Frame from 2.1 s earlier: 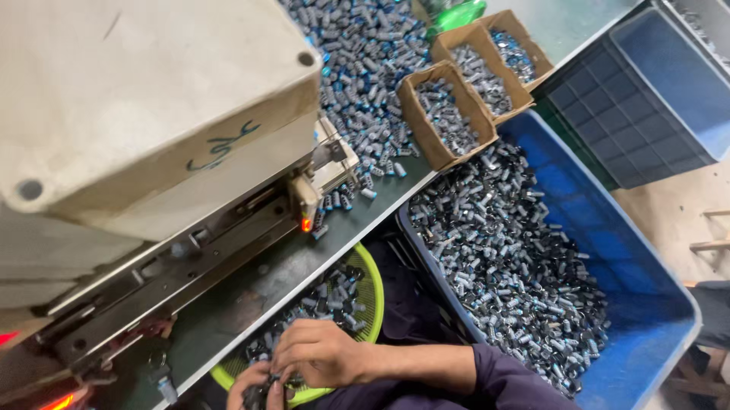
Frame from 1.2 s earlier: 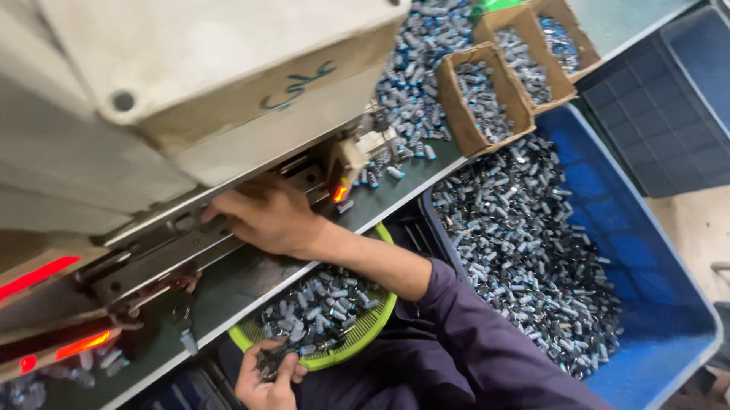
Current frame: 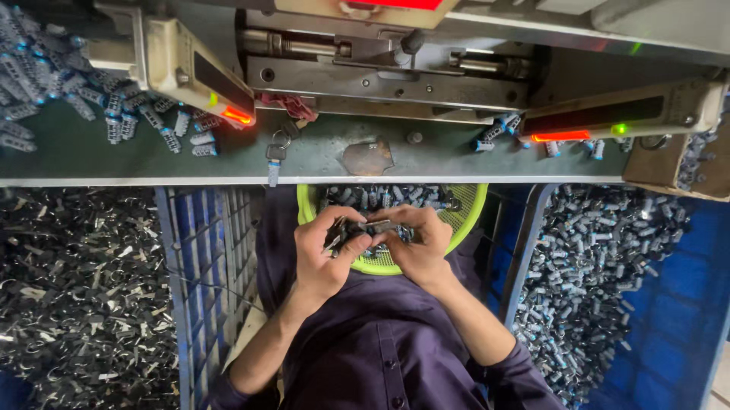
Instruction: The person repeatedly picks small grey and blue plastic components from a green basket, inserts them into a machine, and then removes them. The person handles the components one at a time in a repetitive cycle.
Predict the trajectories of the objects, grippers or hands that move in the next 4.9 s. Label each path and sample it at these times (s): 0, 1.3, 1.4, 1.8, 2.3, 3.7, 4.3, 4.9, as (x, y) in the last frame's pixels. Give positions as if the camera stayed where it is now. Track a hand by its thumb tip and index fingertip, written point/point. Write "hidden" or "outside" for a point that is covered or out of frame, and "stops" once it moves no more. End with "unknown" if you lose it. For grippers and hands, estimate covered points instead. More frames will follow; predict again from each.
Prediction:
grey and blue plastic component: (380, 227) (415, 51) (400, 56) (401, 53) hidden hidden hidden hidden
grey and blue plastic component: hidden hidden hidden (358, 231) (375, 227) hidden hidden hidden
grey and blue plastic component: hidden hidden hidden hidden hidden hidden (386, 226) (455, 155)
bunch of black and silver strips: (344, 233) (327, 225) (332, 224) (322, 236) (349, 232) hidden hidden hidden
left hand: (369, 235)/(360, 221) (343, 226)/(331, 217) (350, 225)/(336, 215) (345, 234)/(328, 223) (362, 269)/(358, 266) (346, 254)/(349, 252) (376, 238)/(366, 226) (150, 313)/(135, 307)
right hand: (379, 225)/(397, 216) (435, 38)/(422, 42) (430, 47)/(413, 42) (359, 239)/(362, 217) (376, 233)/(385, 222) (432, 106)/(411, 88) (392, 227)/(407, 220) (465, 149)/(494, 150)

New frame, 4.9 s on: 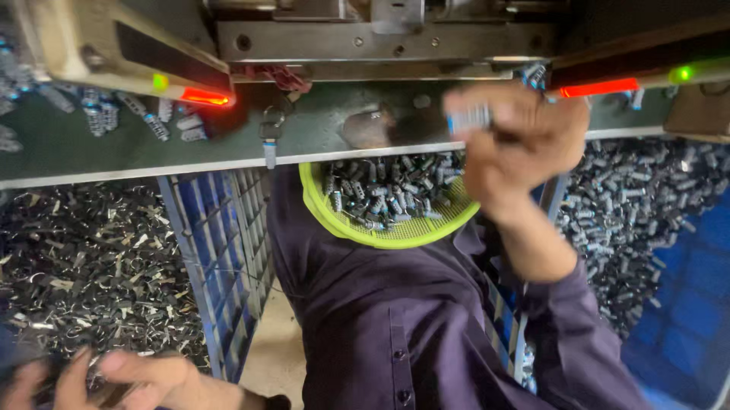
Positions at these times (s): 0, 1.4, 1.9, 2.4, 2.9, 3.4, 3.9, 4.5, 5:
grey and blue plastic component: hidden (399, 211) (422, 184) (414, 116) (401, 9) hidden hidden hidden hidden
grey and blue plastic component: hidden hidden hidden hidden (388, 218) (402, 193) hidden hidden hidden
left hand: (157, 308)/(143, 303) (386, 224)/(391, 205) (380, 235)/(376, 228) (323, 237)/(349, 238) (366, 226)/(356, 223) (334, 297)/(335, 278) (392, 227)/(399, 211) (409, 214)/(412, 205) (385, 193)/(387, 191)
right hand: (479, 111)/(514, 110) (409, 212)/(416, 205) (421, 175)/(439, 166) (419, 1)/(407, 5) (382, 216)/(385, 203) (397, 193)/(410, 181) (461, 26)/outside (388, 51)/(383, 12) (380, 200)/(375, 182)

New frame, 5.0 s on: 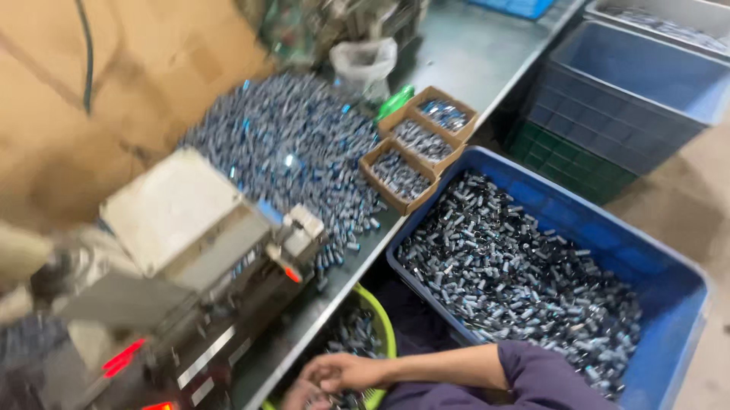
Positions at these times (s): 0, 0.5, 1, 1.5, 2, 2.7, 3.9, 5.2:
grey and blue plastic component: hidden hidden (334, 332) (240, 296) hidden hidden hidden hidden
left hand: (332, 382)/(330, 380) (318, 404)/(315, 395) outside (377, 404)/(394, 397) outside/(389, 409) outside/(271, 393) outside outside
right hand: (323, 390)/(308, 383) (326, 386)/(319, 378) (329, 337)/(337, 314) (248, 287)/(246, 270) (233, 294)/(233, 293) (302, 408)/(288, 391) (319, 375)/(316, 363) (290, 351)/(289, 356)

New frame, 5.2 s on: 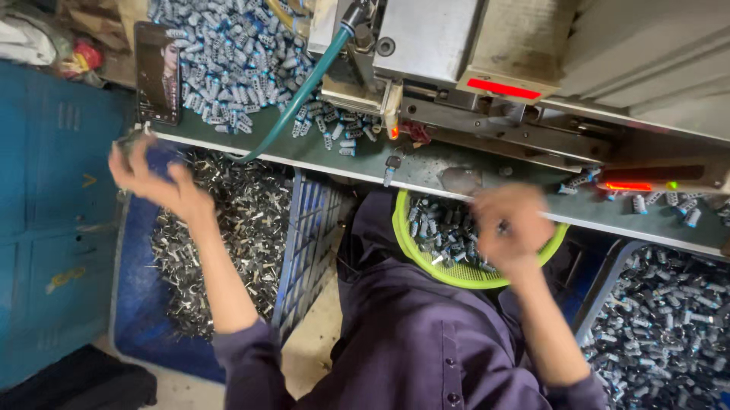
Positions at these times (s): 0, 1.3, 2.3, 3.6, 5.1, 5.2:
left hand: (171, 160)/(111, 140) (466, 251)/(464, 231) (309, 244)/(355, 246) outside (472, 276)/(469, 269) (465, 277)/(467, 269)
right hand: (481, 201)/(480, 207) (472, 252)/(484, 245) (463, 211)/(485, 204) (475, 298)/(468, 281) (492, 260)/(503, 260) (491, 263)/(504, 255)

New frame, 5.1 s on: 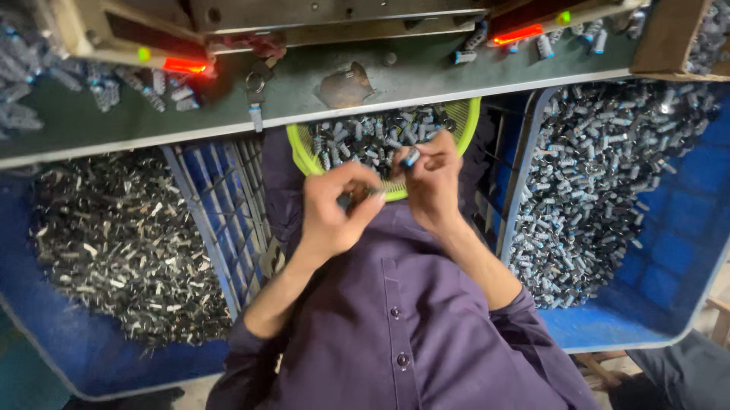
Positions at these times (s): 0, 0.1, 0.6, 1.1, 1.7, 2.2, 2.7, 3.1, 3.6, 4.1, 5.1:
grey and blue plastic component: (411, 158) (410, 153) (408, 72) outside outside hidden hidden hidden hidden hidden hidden
grey and blue plastic component: hidden hidden hidden hidden (348, 172) (377, 156) (403, 119) (385, 87) (358, 37) outside hidden
left hand: (384, 194)/(378, 187) (373, 201)/(372, 191) (309, 167)/(334, 181) (313, 159)/(327, 176) (333, 172)/(335, 176) (360, 174)/(354, 167) (194, 239)/(205, 218) (301, 174)/(334, 175) (374, 154)/(371, 148) (364, 147)/(379, 138) (367, 156)/(371, 145)
right hand: (408, 160)/(421, 155) (411, 163)/(421, 149) (409, 73)/(434, 59) outside (344, 176)/(337, 159) (380, 160)/(393, 142) (402, 122)/(420, 107) outside (347, 2)/outside (416, 134)/(406, 121) (396, 163)/(390, 151)

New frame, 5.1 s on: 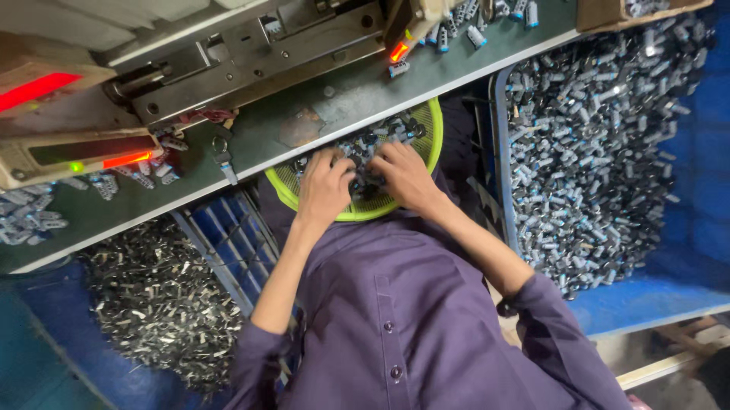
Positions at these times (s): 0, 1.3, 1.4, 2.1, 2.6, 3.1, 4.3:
grey and blue plastic component: hidden (371, 132) (350, 90) hidden hidden hidden hidden
left hand: (353, 177)/(353, 166) (315, 187)/(309, 180) (320, 190)/(324, 183) (308, 199)/(327, 204) (320, 194)/(312, 185) (322, 197)/(321, 190) (310, 287)/(312, 289)
right hand: (383, 175)/(373, 166) (369, 141)/(381, 116) (353, 100)/(365, 78) (298, 53)/(259, 25) (335, 184)/(326, 185) (328, 190)/(332, 174) (295, 0)/outside

